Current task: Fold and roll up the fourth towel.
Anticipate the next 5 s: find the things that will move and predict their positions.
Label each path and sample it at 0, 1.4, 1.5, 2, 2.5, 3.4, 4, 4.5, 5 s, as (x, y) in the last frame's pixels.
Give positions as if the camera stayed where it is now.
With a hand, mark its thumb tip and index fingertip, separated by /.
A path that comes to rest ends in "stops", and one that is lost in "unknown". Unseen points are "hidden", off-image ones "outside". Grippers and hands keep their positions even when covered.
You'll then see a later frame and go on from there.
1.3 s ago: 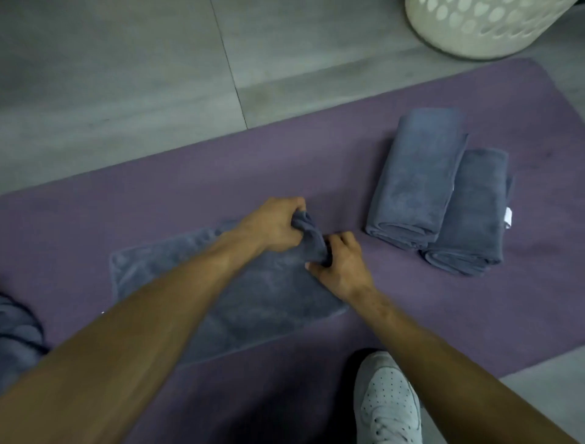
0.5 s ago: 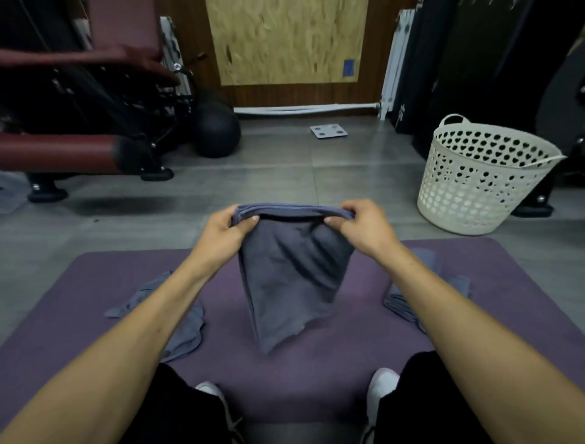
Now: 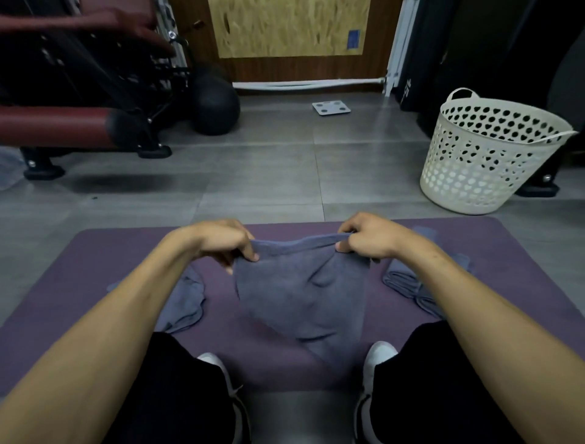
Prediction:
grey-blue towel with white tag: (306, 291) (304, 307) (304, 297) (305, 291) (308, 289) (306, 280) (306, 282) (307, 269) (304, 269)
left hand: (252, 258)/(254, 262) (272, 337)/(274, 330) (277, 311)/(275, 309) (279, 274)/(278, 278) (285, 277)/(278, 269) (292, 298)/(295, 288) (277, 313)/(286, 302) (285, 284)/(282, 278) (282, 271)/(275, 273)
right hand: (340, 244)/(342, 251) (347, 335)/(350, 338) (344, 314)/(349, 318) (330, 272)/(331, 277) (332, 277)/(337, 271) (327, 308)/(325, 297) (333, 315)/(326, 304) (331, 283)/(333, 283) (330, 271)/(339, 277)

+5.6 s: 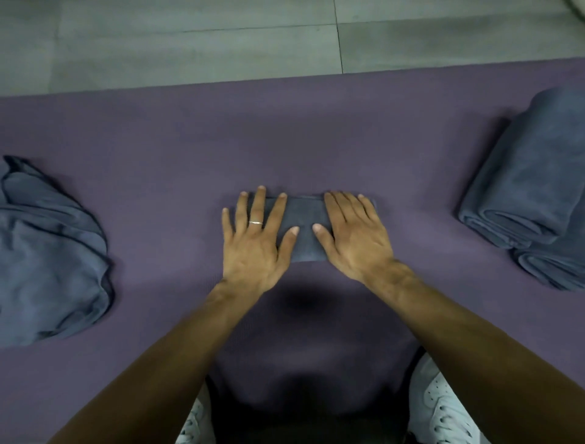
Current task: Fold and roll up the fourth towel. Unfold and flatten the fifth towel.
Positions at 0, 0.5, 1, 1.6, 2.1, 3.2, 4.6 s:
grey-blue towel with white tag: (305, 227) (301, 230) (284, 224) (473, 190) outside outside outside
grey-blue towel with white logo: (49, 256) (49, 256) (49, 256) (49, 256) (49, 256) (49, 256) outside
left hand: (291, 230)/(278, 198) (273, 244)/(265, 226) (233, 207)/(223, 189) (450, 206)/(437, 166) outside (558, 255)/outside (7, 336)/(7, 314)
right hand: (319, 227)/(332, 203) (307, 235)/(297, 186) (291, 237)/(289, 214) (477, 225)/(477, 192) outside outside (39, 309)/(27, 312)

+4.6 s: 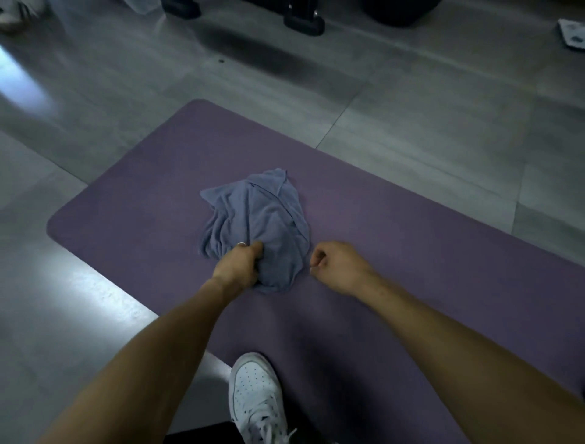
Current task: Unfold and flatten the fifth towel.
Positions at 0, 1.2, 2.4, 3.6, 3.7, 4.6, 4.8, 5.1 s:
grey-blue towel with white logo: (258, 227) outside outside (522, 377) (520, 377) (514, 362) (513, 371) (525, 351)
right hand: (314, 270)/(312, 268) outside outside outside outside outside outside outside

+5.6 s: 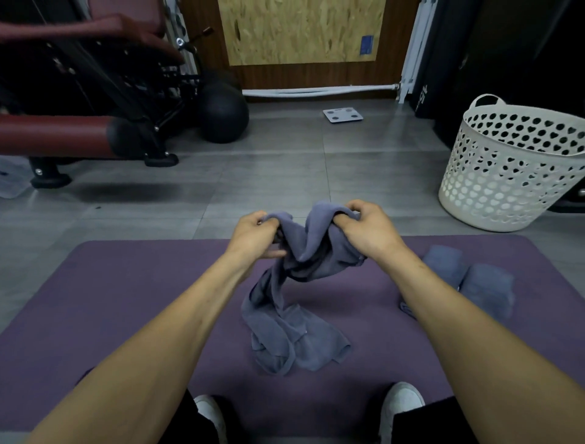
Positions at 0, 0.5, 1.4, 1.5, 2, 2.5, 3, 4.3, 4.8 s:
grey-blue towel with white logo: (294, 279) (303, 288) (309, 299) (310, 302) (306, 287) (320, 206) (378, 10) outside (292, 181)
left hand: (277, 222)/(281, 224) (279, 231)/(297, 215) (285, 265)/(282, 266) (287, 264)/(273, 269) (222, 222)/(222, 223) (148, 33)/(156, 42) unknown
right hand: (337, 215)/(340, 223) (317, 212)/(335, 212) (351, 231)/(356, 240) (346, 231)/(353, 237) (417, 220)/(409, 225) (574, 34)/(549, 46) unknown

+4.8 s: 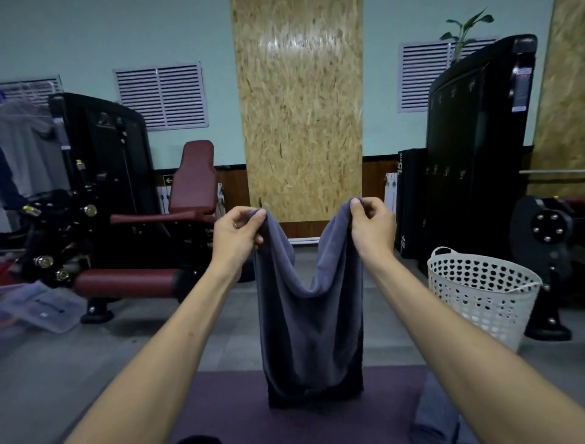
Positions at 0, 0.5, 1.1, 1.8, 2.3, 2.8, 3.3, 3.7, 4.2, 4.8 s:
grey-blue towel with white logo: (311, 316) outside outside outside outside outside outside outside outside outside
left hand: (263, 212)/(263, 214) (280, 343)/(276, 347) (277, 393)/(270, 397) (270, 426)/(266, 427) (260, 430)/(262, 430) (268, 419)/(265, 418) (267, 422)/(266, 419) (301, 410)/(299, 411) (331, 409)/(329, 409) (329, 417)/(327, 418)
right hand: (355, 199)/(349, 204) (340, 332)/(344, 343) (326, 390)/(331, 396) (297, 416)/(300, 422) (298, 417)/(301, 423) (298, 417)/(300, 423) (298, 417)/(300, 423) (325, 413)/(325, 415) (360, 413)/(362, 415) (364, 413)/(367, 414)

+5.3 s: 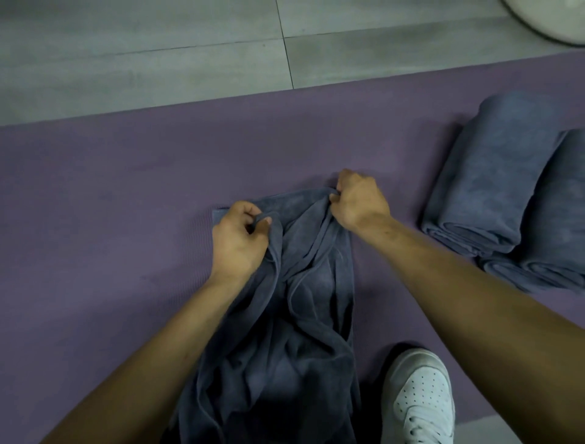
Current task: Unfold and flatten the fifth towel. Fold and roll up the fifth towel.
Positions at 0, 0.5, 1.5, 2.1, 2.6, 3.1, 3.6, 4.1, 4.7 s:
grey-blue towel with white logo: (283, 325) (269, 304) (220, 324) (191, 109) (195, 125) (250, 286) (257, 306) stops
left hand: (264, 216)/(260, 217) (89, 241)/(104, 259) unknown
right hand: (335, 193)/(341, 191) (380, 185)/(393, 201) unknown

